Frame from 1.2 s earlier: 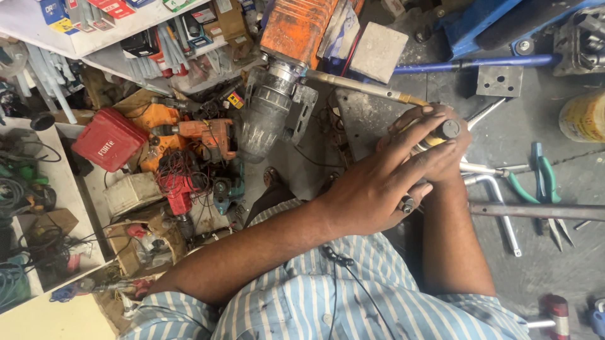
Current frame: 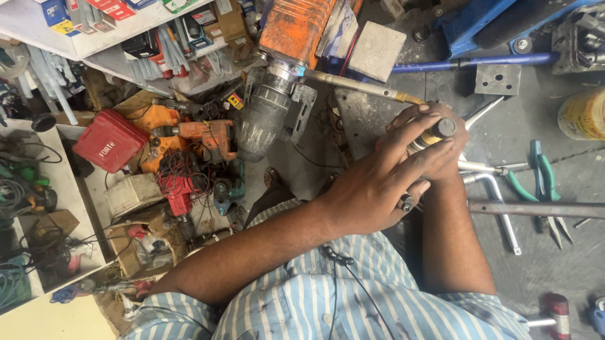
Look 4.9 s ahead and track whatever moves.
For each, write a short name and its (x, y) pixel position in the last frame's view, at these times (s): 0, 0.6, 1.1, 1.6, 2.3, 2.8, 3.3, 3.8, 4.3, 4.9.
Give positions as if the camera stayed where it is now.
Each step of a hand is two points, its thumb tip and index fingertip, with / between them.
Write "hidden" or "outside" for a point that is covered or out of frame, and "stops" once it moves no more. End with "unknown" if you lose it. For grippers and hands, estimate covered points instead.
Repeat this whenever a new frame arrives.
gas blowtorch with canister: (429, 138) (430, 138) (429, 138) (429, 137) (429, 136) (429, 139) (376, 193) (302, 216) (275, 211) (272, 204)
left hand: (418, 191)/(449, 140) (420, 191)/(450, 142) (420, 189)/(450, 143) (419, 189)/(448, 142) (420, 186)/(449, 142) (425, 190)/(452, 147) (348, 233)/(346, 181) (290, 251)/(292, 196) (253, 245)/(252, 196) (250, 234)/(252, 192)
right hand: (431, 136)/(420, 111) (431, 138)/(422, 109) (419, 135)/(421, 107) (426, 137)/(419, 109) (407, 136)/(418, 107) (404, 138)/(417, 113) (355, 203)/(380, 177) (288, 210)/(315, 200) (271, 200)/(288, 193) (263, 193)/(282, 183)

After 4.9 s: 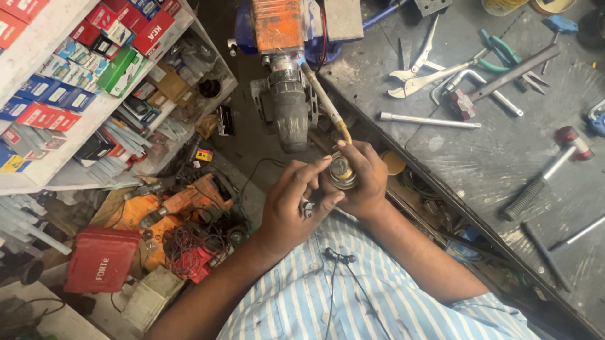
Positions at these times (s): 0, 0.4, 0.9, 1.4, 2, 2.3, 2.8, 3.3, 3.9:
gas blowtorch with canister: (343, 164) (341, 163) (339, 167) (335, 168) (331, 171) stops
left hand: (341, 197)/(328, 158) (339, 194)/(326, 157) (325, 184)/(325, 157) (327, 184)/(326, 158) (326, 187)/(325, 166) (327, 187)/(324, 169) (326, 188)/(321, 172) stops
right hand: (322, 169)/(342, 143) (321, 168)/(340, 140) (315, 174)/(337, 143) (312, 176)/(331, 148) (315, 174)/(326, 151) (313, 178)/(326, 153) stops

